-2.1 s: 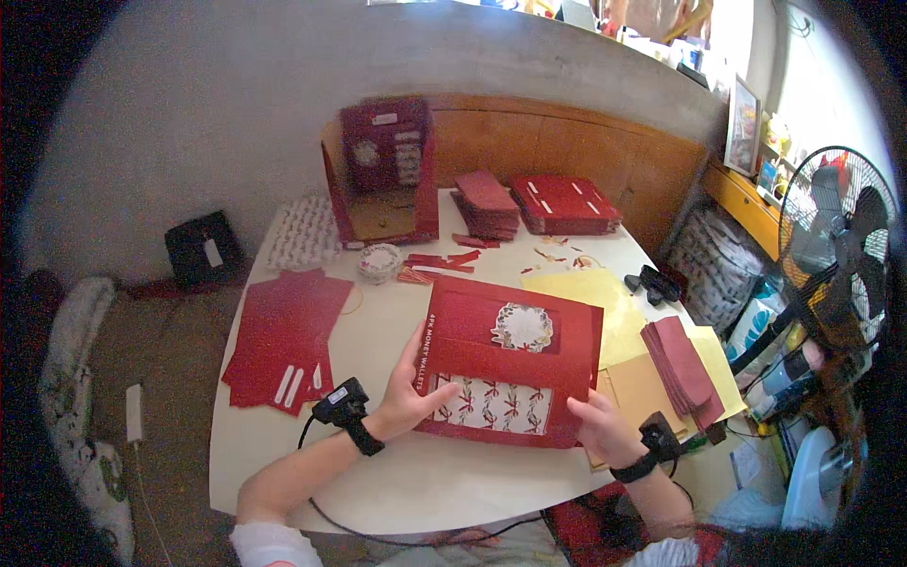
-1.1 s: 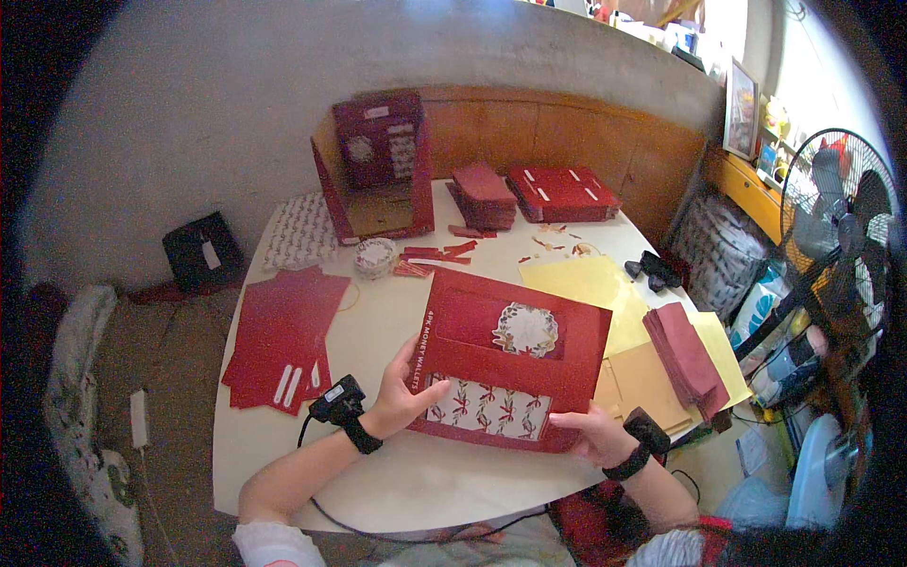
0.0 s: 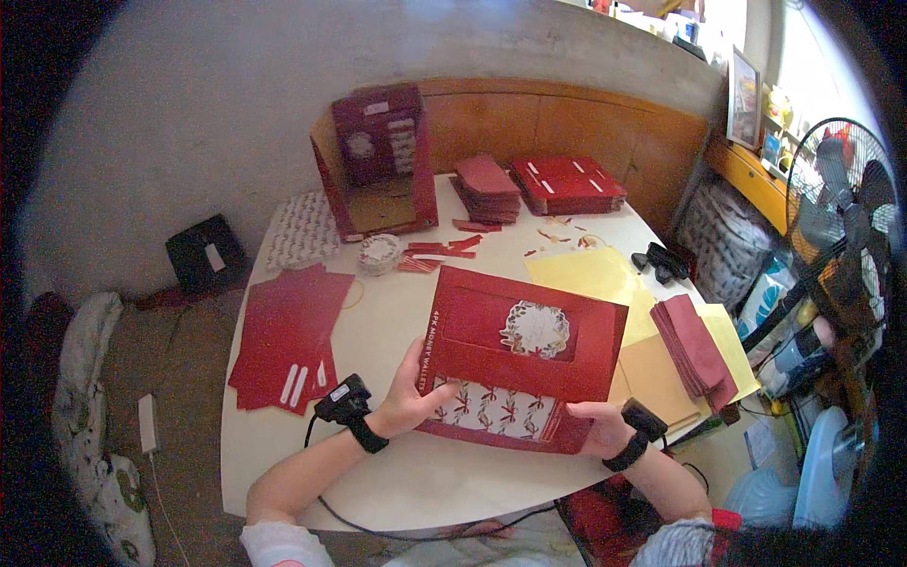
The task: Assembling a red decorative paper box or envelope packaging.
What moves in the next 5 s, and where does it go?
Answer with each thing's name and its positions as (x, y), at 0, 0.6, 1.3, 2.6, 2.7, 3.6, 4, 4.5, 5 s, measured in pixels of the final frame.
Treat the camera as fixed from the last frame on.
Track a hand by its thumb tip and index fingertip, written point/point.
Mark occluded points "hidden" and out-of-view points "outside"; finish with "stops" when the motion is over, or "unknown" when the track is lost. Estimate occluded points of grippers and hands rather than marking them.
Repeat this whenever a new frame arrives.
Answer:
red money wallet package with windows: (520, 361) (514, 358) (514, 355) (508, 354) (507, 353) (502, 347) (510, 354) (515, 357) (517, 358)
left hand: (458, 387)/(447, 335) (465, 392)/(445, 335) (459, 390)/(443, 333) (452, 386)/(441, 343) (455, 388)/(441, 344) (447, 372)/(433, 333) (452, 379)/(437, 333) (459, 386)/(440, 335) (463, 392)/(444, 336)
right hand: (569, 409)/(538, 385) (546, 403)/(545, 377) (545, 402)/(544, 375) (542, 382)/(570, 342) (542, 381)/(570, 341) (559, 395)/(550, 367) (562, 402)/(547, 372) (579, 410)/(546, 380) (574, 410)/(542, 380)

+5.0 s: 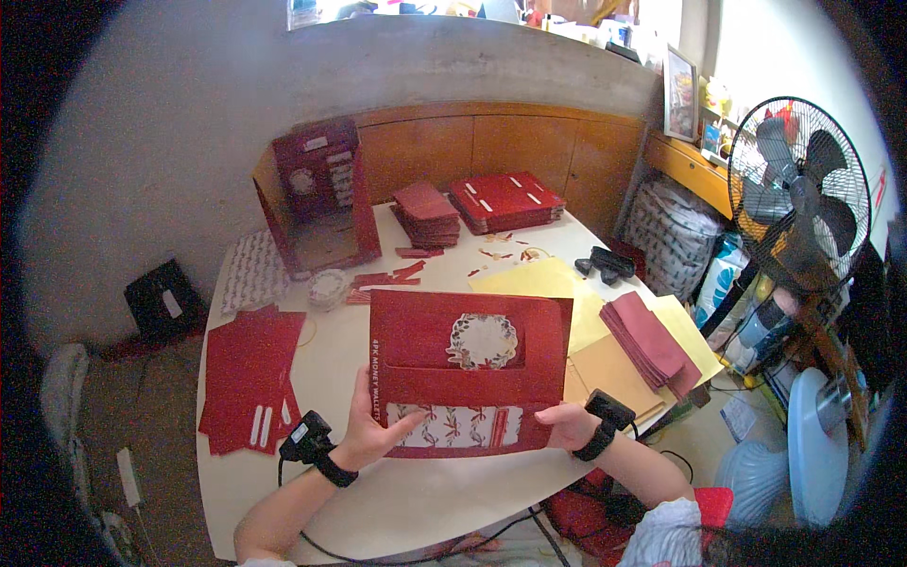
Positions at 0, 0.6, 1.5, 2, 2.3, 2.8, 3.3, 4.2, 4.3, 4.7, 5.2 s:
red money wallet package with windows: (469, 376) (464, 373) (452, 362) (436, 332) (460, 305) (408, 344) (406, 347) stops
left hand: (422, 414)/(395, 362) (419, 406)/(396, 358) (410, 397)/(388, 355) (389, 384)/(364, 356) (371, 362)/(350, 330) (351, 351)/(296, 325) (346, 345)/(341, 324) (354, 340)/(353, 317) (357, 345)/(354, 316) (364, 349)/(359, 321) (368, 359)/(356, 318)
right hand: (533, 417)/(498, 394) (504, 407)/(499, 383) (529, 380)/(516, 368) (502, 372)/(490, 355) (529, 321)/(527, 298) (476, 331)/(495, 285) (470, 319)/(467, 300) (466, 320)/(460, 299) (465, 323)/(462, 299) (464, 331)/(459, 297) (468, 332)/(465, 293)

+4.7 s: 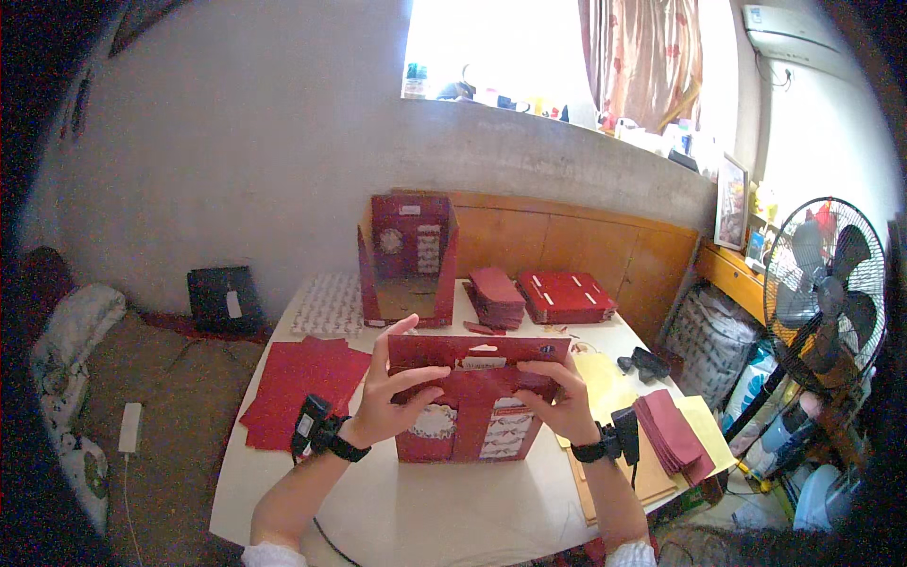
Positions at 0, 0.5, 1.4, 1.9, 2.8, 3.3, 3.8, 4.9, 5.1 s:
red money wallet package with windows: (472, 400) (472, 401) (473, 402) (470, 401) (483, 409) stops
left hand: (438, 391)/(445, 366) (439, 400)/(439, 364) (437, 397)/(440, 366) (434, 392)/(420, 363) (435, 406)/(402, 386) (422, 405)/(400, 384) (420, 395)/(401, 372) (414, 400)/(394, 376) (413, 398)/(397, 378)
right hand: (520, 395)/(523, 367) (523, 396)/(528, 364) (527, 397)/(524, 369) (540, 380)/(554, 351) (563, 385)/(576, 370) (569, 393)/(581, 375) (564, 405)/(578, 382) (561, 407)/(570, 391) (562, 406)/(567, 394)

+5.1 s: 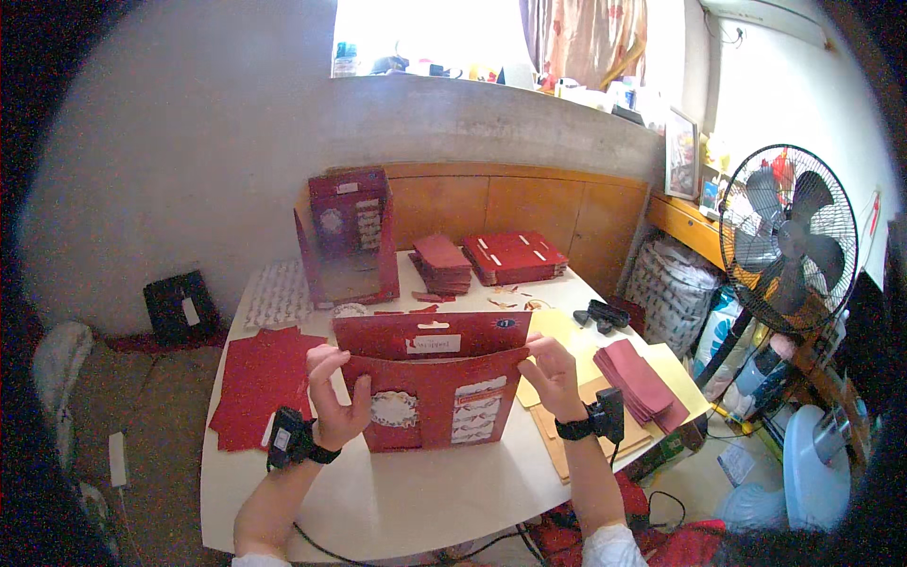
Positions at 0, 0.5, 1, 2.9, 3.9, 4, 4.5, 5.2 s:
left hand: (362, 375)/(341, 355) (364, 375)/(348, 351) (364, 386)/(352, 368) (387, 378)/(385, 352) (389, 376)/(386, 357) (392, 377)/(387, 357) (402, 389)/(393, 365) (397, 384)/(390, 372)
right hand: (515, 365)/(519, 353) (517, 375)/(516, 352) (508, 392)/(510, 373) (500, 368)/(504, 343) (487, 357)/(493, 347) (456, 366)/(465, 363) (429, 359)/(436, 353) (434, 390)/(430, 373)

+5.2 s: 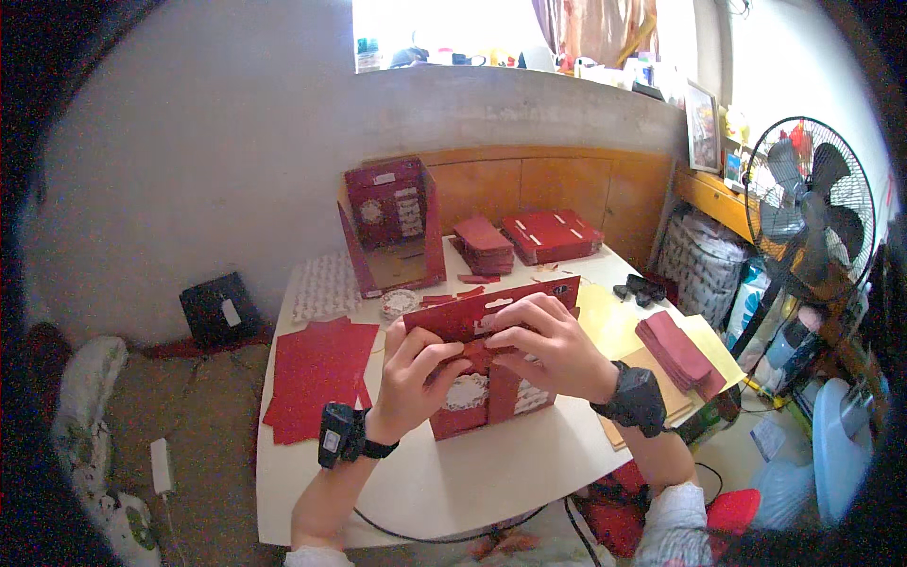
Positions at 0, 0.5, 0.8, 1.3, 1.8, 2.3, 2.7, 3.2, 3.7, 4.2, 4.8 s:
left hand: (462, 361)/(456, 349) (445, 359)/(451, 353) (446, 364)/(450, 360) (440, 369)/(443, 365) (441, 368)/(446, 367) (439, 369)/(443, 367) (439, 369)/(441, 367) (447, 370)/(450, 367) (429, 373)/(435, 371) (423, 373)/(431, 370) (435, 372)/(397, 350)
right hand: (500, 362)/(496, 346) (503, 358)/(500, 344) (506, 359)/(505, 348) (532, 343)/(522, 329) (536, 345)/(537, 342) (514, 353)/(514, 351) (506, 361)/(509, 354) (502, 357)/(505, 349) (552, 341)/(551, 335) (570, 329)/(572, 326) (527, 358)/(526, 345)

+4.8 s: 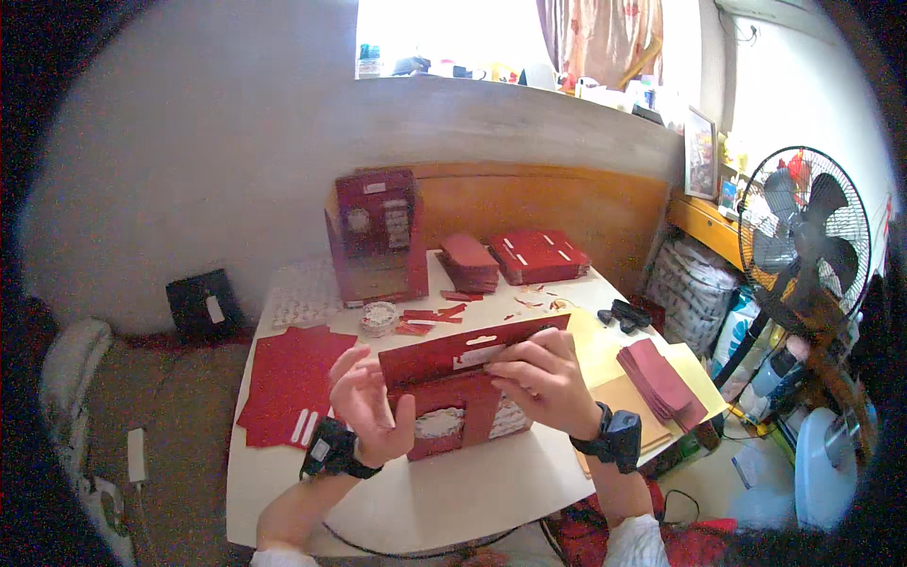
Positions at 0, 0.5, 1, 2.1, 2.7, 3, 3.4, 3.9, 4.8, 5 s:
red money wallet package with windows: (472, 387) (477, 394) (483, 398) (474, 389) (482, 383) (482, 385) (485, 385) (483, 403) (453, 387) (450, 382)
left hand: (405, 391)/(367, 366) (441, 398)/(432, 368) (452, 410)/(443, 386) (449, 406)/(449, 378) (459, 422)/(449, 400) (458, 423)/(452, 399) (459, 423)/(450, 394) (457, 419)/(452, 394) (414, 381)/(412, 368) (407, 372)/(411, 354)
right hand: (500, 383)/(500, 370) (506, 385)/(510, 379) (514, 390)/(509, 376) (492, 393)/(485, 384) (468, 420)/(476, 409) (472, 415)/(471, 395) (475, 419)/(470, 404) (468, 410)/(476, 401) (484, 387)/(472, 370) (477, 385)/(466, 363)

